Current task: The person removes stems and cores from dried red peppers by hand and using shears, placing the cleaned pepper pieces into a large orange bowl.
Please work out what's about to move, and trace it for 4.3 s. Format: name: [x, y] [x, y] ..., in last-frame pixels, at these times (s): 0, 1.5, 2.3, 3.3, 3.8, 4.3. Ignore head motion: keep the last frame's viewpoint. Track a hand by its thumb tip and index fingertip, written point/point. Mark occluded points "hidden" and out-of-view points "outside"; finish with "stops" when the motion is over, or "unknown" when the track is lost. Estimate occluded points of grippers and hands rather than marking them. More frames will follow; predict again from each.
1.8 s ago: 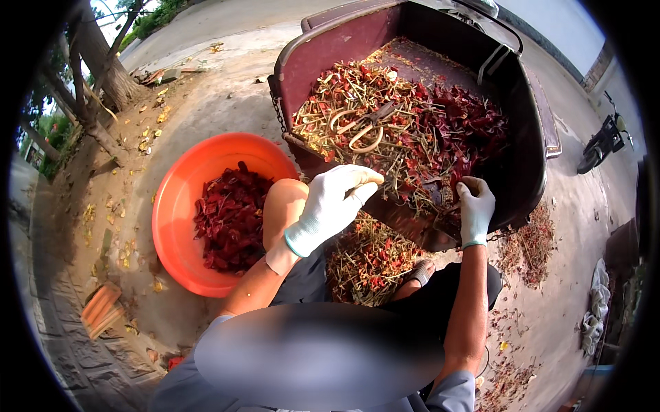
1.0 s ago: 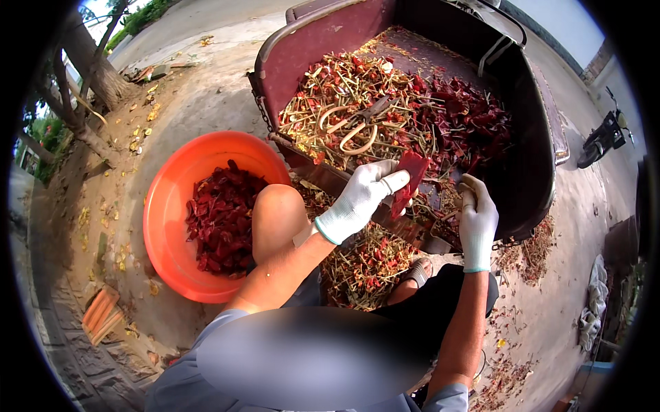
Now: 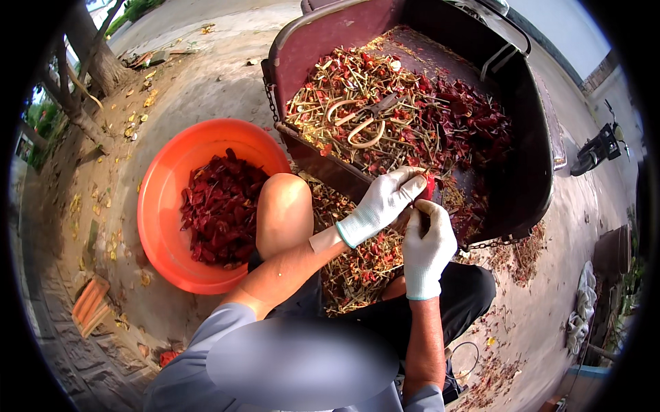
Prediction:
first handful of dried red peppers: [424, 188] [417, 195] [422, 196] [385, 190] [384, 192] [392, 199]
left hand: [423, 179]/[426, 174] [418, 191]/[426, 184] [422, 204]/[430, 182] [402, 163]/[404, 162] [398, 162]/[404, 164] [413, 182]/[418, 170]
right hand: [418, 210]/[422, 204] [470, 185]/[474, 180] [443, 198]/[434, 191] [471, 212]/[472, 204] [479, 214]/[478, 211] [455, 193]/[450, 191]

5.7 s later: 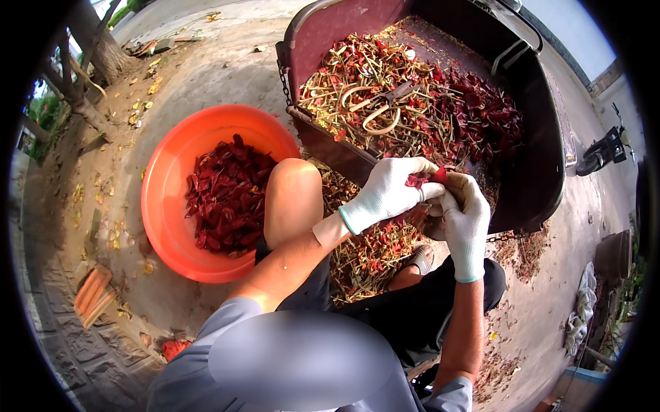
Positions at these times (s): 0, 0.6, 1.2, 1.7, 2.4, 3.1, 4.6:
first handful of dried red peppers: [421, 182] [391, 172] [419, 189] [404, 196] [397, 203] [372, 201] hidden
left hand: [438, 186]/[436, 170] [404, 146]/[408, 141] [440, 192]/[441, 179] [428, 198]/[428, 189] [416, 183]/[419, 179] [389, 184]/[388, 180] [450, 138]/[456, 135]
right hand: [446, 190]/[442, 177] [430, 179]/[433, 171] [455, 186]/[456, 185] [439, 207]/[441, 198] [473, 223]/[478, 216] [412, 225]/[412, 213] [397, 189]/[397, 185]

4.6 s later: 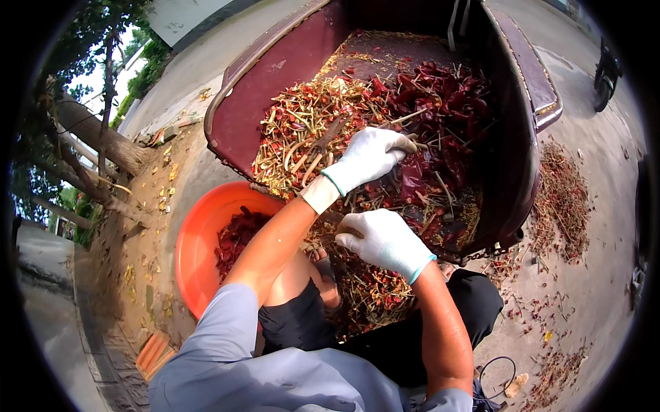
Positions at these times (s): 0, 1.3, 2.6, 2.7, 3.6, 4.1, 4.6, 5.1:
second handful of dried red peppers: hidden [372, 207] [343, 249] [344, 247] [350, 243] [401, 217] [412, 228] [432, 210]
metal shears with looped handles: [315, 151] [315, 151] [308, 134] [307, 128] [307, 140] stops
left hand: [403, 154]/[410, 148] [368, 191]/[374, 187] [330, 153]/[332, 150] [335, 144]/[335, 141] [406, 156]/[406, 145] [381, 161]/[379, 151] [448, 150]/[438, 133] [394, 141]/[388, 133]
right hand: [341, 237]/[347, 230] [368, 208]/[365, 215] [326, 267]/[335, 251] [326, 260]/[351, 252] [340, 252]/[340, 245] [412, 188]/[395, 175] [413, 197]/[394, 201] [440, 181]/[427, 178]

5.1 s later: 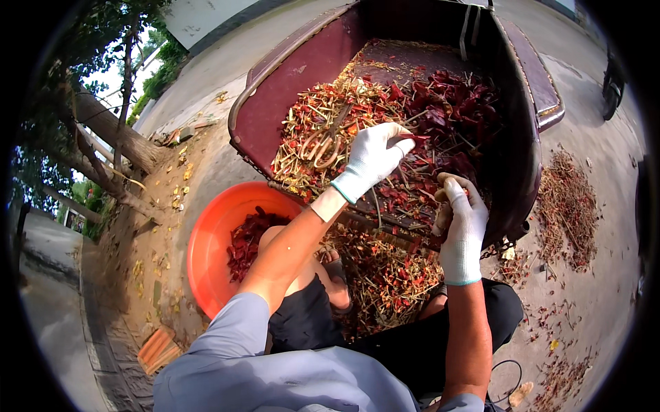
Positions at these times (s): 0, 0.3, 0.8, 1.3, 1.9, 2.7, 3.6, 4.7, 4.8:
second handful of dried red peppers: [445, 207] [424, 209] [398, 224] [422, 195] [433, 196] [407, 216] [426, 199] [439, 205] [444, 203]
left hand: [410, 143]/[404, 136] [413, 200]/[418, 187] [441, 175]/[434, 165] [405, 175]/[407, 169] [361, 157]/[371, 161] [415, 159]/[412, 156] [408, 191]/[414, 179] [425, 159]/[420, 152] [423, 161]/[418, 154]
right hand: [452, 179]/[441, 177] [430, 181]/[418, 181] [391, 216]/[381, 218] [417, 197]/[429, 171] [424, 183]/[418, 192] [400, 202]/[392, 207] [415, 196]/[413, 198] [423, 193]/[423, 188] [429, 189]/[433, 180]

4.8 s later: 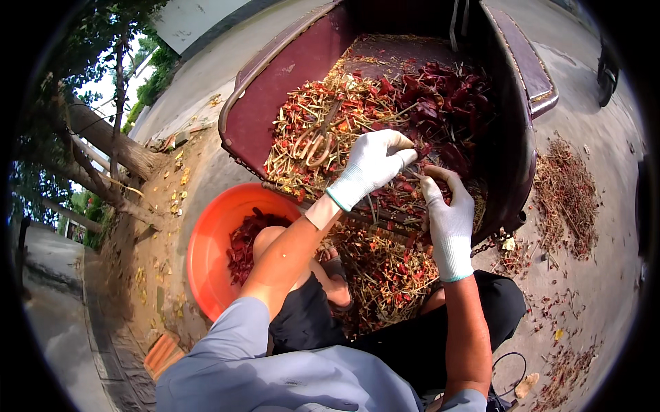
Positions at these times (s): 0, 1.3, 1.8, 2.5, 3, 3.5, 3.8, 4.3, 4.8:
second handful of dried red peppers: [435, 196] [388, 216] [400, 214] [397, 210] [406, 182] [391, 225] [362, 268] [397, 232] hidden
left hand: [411, 154]/[406, 147] [389, 134]/[392, 147] [446, 167]/[439, 158] [442, 156]/[429, 136] [392, 177]/[391, 138] [360, 235]/[357, 203] [314, 212]/[328, 213] [337, 284]/[340, 271] [344, 339]/[349, 329]
right hand: [418, 182]/[423, 172] [372, 224]/[380, 217] [383, 217]/[386, 227] [388, 207]/[383, 213] [401, 182]/[415, 165] [374, 229]/[378, 217] [351, 275]/[350, 266] [381, 225]/[377, 214] [168, 331]/[187, 327]

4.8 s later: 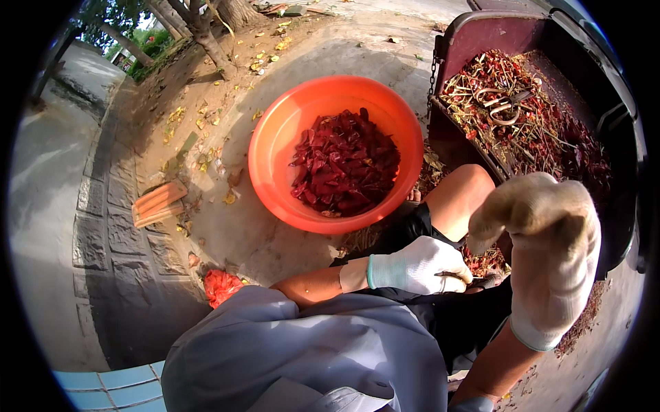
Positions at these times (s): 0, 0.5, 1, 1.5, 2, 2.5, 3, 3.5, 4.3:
left hand: [461, 291]/[467, 283] [458, 278]/[465, 268] [425, 221]/[430, 215] [400, 224]/[403, 224] [398, 224]/[400, 223] [407, 200]/[411, 197] [530, 178]/[536, 168] [545, 225]/[557, 221] [567, 164]/[571, 151]

